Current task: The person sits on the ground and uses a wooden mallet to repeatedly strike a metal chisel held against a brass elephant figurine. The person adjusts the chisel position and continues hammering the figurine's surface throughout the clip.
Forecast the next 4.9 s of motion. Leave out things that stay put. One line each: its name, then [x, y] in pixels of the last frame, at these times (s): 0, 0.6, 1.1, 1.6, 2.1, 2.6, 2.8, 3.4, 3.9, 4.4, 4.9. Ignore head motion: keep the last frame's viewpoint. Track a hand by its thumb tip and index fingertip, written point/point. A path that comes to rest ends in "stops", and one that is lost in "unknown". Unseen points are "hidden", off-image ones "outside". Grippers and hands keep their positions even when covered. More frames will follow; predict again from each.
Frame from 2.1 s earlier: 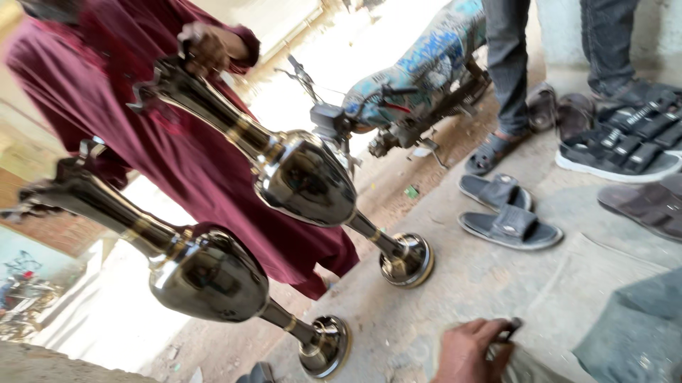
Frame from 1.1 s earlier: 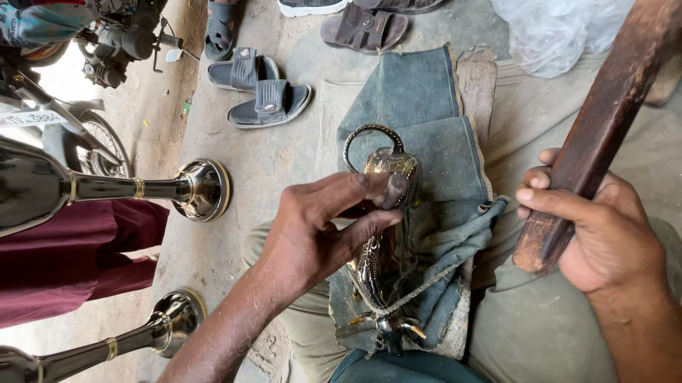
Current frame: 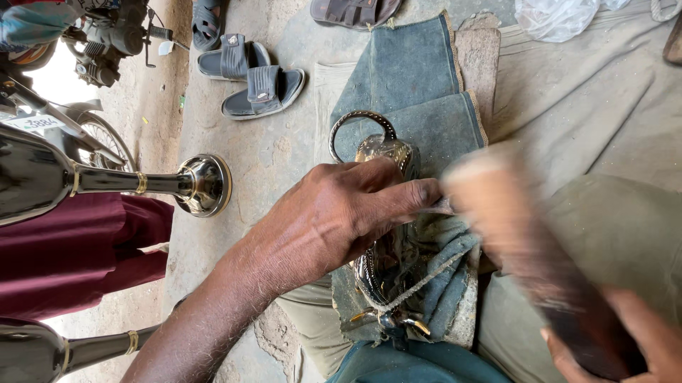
wooden mallet stick: [538, 261] [568, 271] [643, 249] [478, 229] [421, 219] [429, 193] [425, 197] [425, 148] [434, 183] [455, 186] [456, 171]
metal chisel: [432, 204] [457, 209] [340, 207] hidden hidden hidden hidden [371, 206] [371, 209] [371, 210] [379, 203]
left hand: [396, 214]/[436, 185] [414, 218]/[444, 192] [368, 219]/[339, 202] [369, 232]/[351, 216] [363, 234]/[358, 218] [375, 226]/[363, 206] [378, 227]/[368, 205] [383, 226]/[372, 194] [380, 226]/[372, 199] [379, 226]/[376, 185] [380, 227]/[377, 189]
right hand: [547, 331]/[577, 300] [535, 353]/[563, 323] [568, 295]/[591, 257] [643, 258]/[618, 189] [603, 270]/[582, 199] [589, 256]/[573, 189] [598, 256]/[575, 188] [588, 241]/[572, 174] [579, 232]/[570, 171] [590, 228]/[574, 173] [574, 230]/[564, 171]

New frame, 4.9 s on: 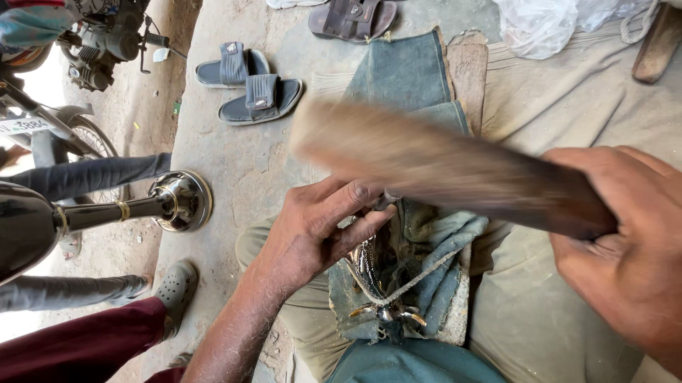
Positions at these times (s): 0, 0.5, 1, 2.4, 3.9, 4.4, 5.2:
wooden mallet stick: [453, 172] [469, 138] [578, 108] [423, 176] [441, 155] [507, 117] [403, 160]
metal chisel: [386, 199] [391, 193] [366, 199] [367, 208] [379, 199] [382, 200] [382, 204]
left hand: [386, 221]/[384, 186] [384, 220]/[389, 187] [379, 224]/[377, 190] [378, 226]/[367, 197] [376, 229]/[375, 186] [375, 229]/[377, 193] [369, 231]/[374, 198]
right hand: [555, 223]/[546, 171] [551, 214]/[537, 164] [532, 208]/[537, 160] [553, 238]/[532, 174] [525, 213]/[505, 172] [538, 216]/[536, 174] [476, 204]/[465, 161]

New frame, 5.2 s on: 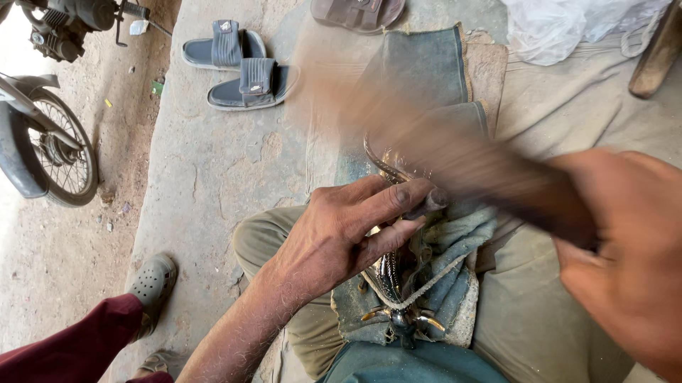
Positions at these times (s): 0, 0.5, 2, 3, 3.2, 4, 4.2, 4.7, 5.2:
wooden mallet stick: [453, 154] outside outside outside outside outside outside outside outside
metal chisel: [429, 202] [384, 195] [374, 205] [360, 213] [360, 215] [360, 221] [370, 224] [371, 226] [351, 208]
left hand: [412, 232]/[420, 195] [382, 234]/[383, 181] [363, 238]/[388, 185] [347, 242]/[373, 194] [347, 244]/[373, 199] [349, 248]/[376, 209] [355, 247]/[385, 212] [357, 248]/[389, 211] [344, 236]/[354, 196]
right hand: [537, 206]/[532, 158] [625, 259]/[652, 233] outside outside outside outside outside outside outside

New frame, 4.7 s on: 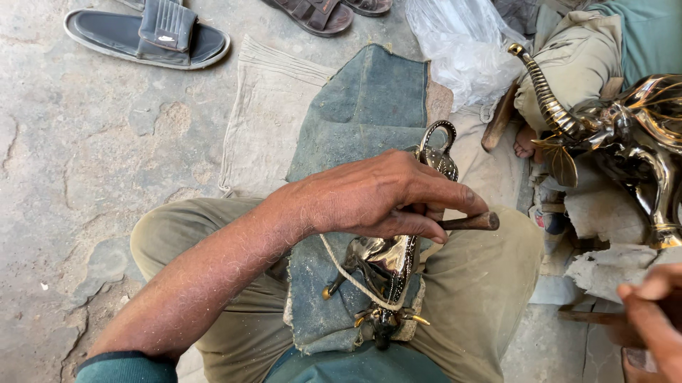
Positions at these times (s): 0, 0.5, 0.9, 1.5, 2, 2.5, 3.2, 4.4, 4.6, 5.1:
wooden mallet stick: [600, 238] [616, 232] [637, 162] [488, 63] [618, 9] [653, 105] [641, 272] [594, 63] [589, 65] [535, 102]
metal chisel: [467, 223] [465, 206] [383, 188] [383, 190] [385, 194] [368, 167] [460, 191] [439, 184] [431, 183] [419, 183]
left hand: [449, 243]/[490, 211] [447, 232]/[473, 196] [403, 211]/[383, 199] [402, 211]/[387, 182] [406, 213]/[385, 194] [392, 192]/[376, 162] [451, 224]/[471, 171] [438, 220]/[435, 171] [436, 220]/[428, 171] [428, 217]/[411, 185]
right hand: [611, 295]/[629, 288] [593, 277]/[609, 264] [579, 233]/[594, 219] [572, 125]/[571, 108] [581, 109]/[562, 82] [590, 169]/[598, 130] [589, 266]/[619, 231] [598, 183]/[590, 137] [598, 173]/[582, 123] [559, 147]/[540, 98]

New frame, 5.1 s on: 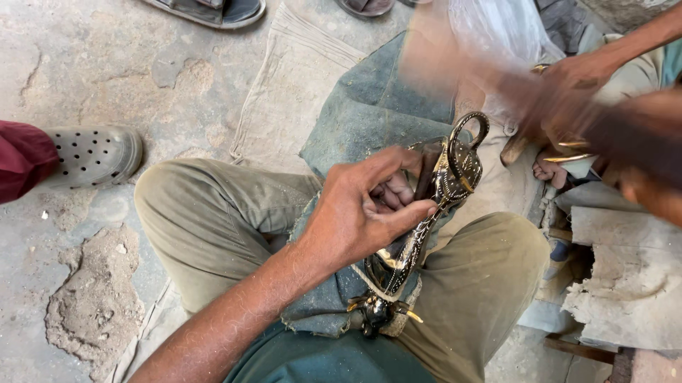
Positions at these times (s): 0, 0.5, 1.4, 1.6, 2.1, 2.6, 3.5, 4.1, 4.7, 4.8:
wooden mallet stick: [565, 112] [651, 292] outside outside outside outside outside [675, 347] outside [631, 334]
metal chisel: [426, 173] [479, 181] [499, 197] [498, 198] [491, 208] [497, 211] [492, 215] [493, 218] [495, 221] [493, 224]
left hand: [429, 211]/[417, 175] [459, 204]/[490, 160] [466, 219]/[518, 178] [464, 220]/[518, 182] [457, 227]/[519, 194] [455, 227]/[519, 196] [451, 228]/[523, 204] [454, 230]/[527, 207] [454, 229]/[521, 210] [453, 229]/[521, 210]
right hand: [581, 164]/[571, 109] [594, 291]/[635, 254] [608, 331]/[639, 319] [611, 333]/[638, 324] [617, 357]/[632, 354] [598, 360]/[627, 357] [591, 351]/[624, 353] [579, 360]/[615, 366] [610, 352]/[637, 353] [599, 354]/[626, 348]

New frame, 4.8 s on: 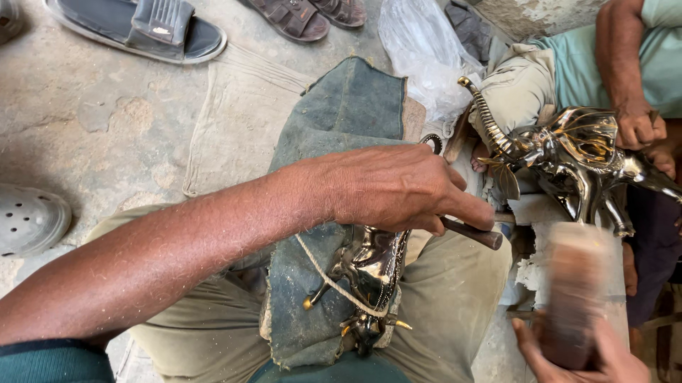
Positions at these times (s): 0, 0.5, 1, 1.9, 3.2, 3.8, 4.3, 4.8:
wooden mallet stick: [575, 298] [600, 336] [539, 297] [543, 238] [521, 229] [601, 237] [572, 238] [565, 248]
metal chisel: [471, 233] [473, 233] [476, 235] [450, 197] [463, 215] [461, 216] [463, 222] [461, 226]
left hand: [438, 242]/[491, 219] [439, 245]/[491, 223] [456, 240]/[502, 225] [442, 229]/[456, 185] [449, 238]/[472, 201] [443, 241]/[474, 203] [442, 243]/[475, 208] [440, 247]/[478, 212]
right hand: [556, 320]/[574, 310] [560, 323]/[555, 302] [494, 330]/[498, 310] [501, 291]/[511, 252] [571, 248]/[558, 239] [569, 269]/[584, 259] [568, 277]/[575, 273] [581, 278]/[587, 277]

